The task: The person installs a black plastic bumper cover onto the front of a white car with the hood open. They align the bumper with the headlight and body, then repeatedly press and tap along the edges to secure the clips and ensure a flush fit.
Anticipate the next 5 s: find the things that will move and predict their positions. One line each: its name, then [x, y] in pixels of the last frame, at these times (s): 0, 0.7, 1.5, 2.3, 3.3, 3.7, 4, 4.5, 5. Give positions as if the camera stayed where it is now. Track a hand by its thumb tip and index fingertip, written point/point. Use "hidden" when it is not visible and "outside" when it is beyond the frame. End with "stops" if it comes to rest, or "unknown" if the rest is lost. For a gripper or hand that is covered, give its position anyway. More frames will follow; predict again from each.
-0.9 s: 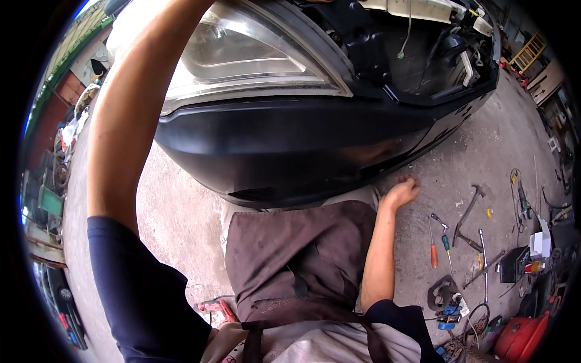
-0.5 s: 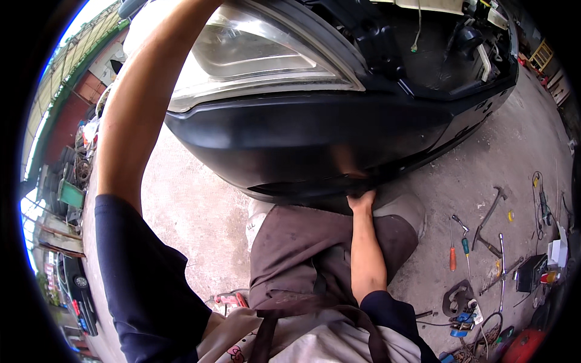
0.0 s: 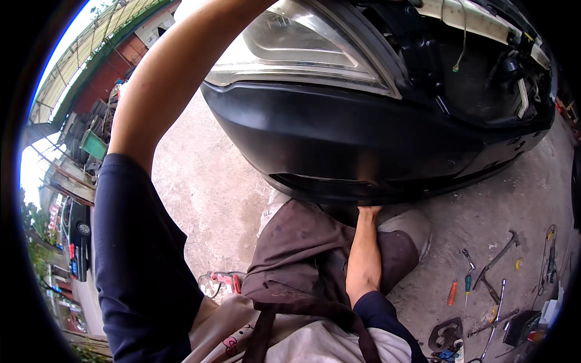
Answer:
black plastic bumper cover: [354, 141] [359, 139] [364, 142] [369, 135] [378, 148] [361, 132] [359, 133] [386, 131] [358, 127]
left hand: outside outside [298, 85]/[276, 51] [308, 109]/[284, 130] [363, 149]/[329, 140] [337, 178]/[323, 188] [257, 205]/[265, 214] [276, 167]/[286, 158] [273, 169]/[282, 154]
right hand: [387, 185]/[377, 177] [390, 189]/[379, 180] [393, 188]/[384, 177] [391, 189]/[384, 179] [390, 189]/[382, 176] [397, 185]/[387, 173] [396, 186]/[387, 175] [456, 212]/[461, 200] [280, 61]/[287, 34]

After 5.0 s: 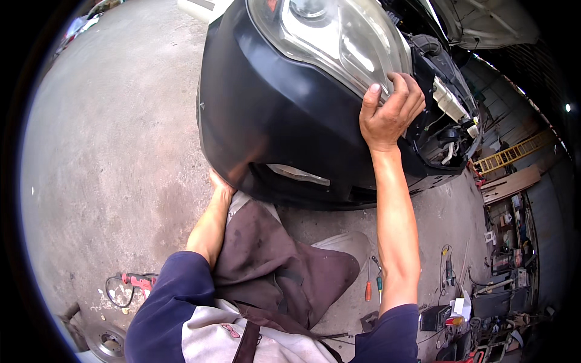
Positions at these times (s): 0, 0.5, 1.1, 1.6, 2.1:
black plastic bumper cover: [313, 141] [297, 131] [286, 124] [309, 128] [308, 129]
left hand: [214, 160]/[227, 147] [218, 169]/[235, 159] [219, 170]/[236, 159] [227, 171]/[240, 161] [225, 171]/[237, 162]
right hand: [378, 86]/[394, 75] [324, 63]/[331, 56] [282, 78]/[299, 89] [205, 0]/[216, 8] [185, 4]/[198, 6]

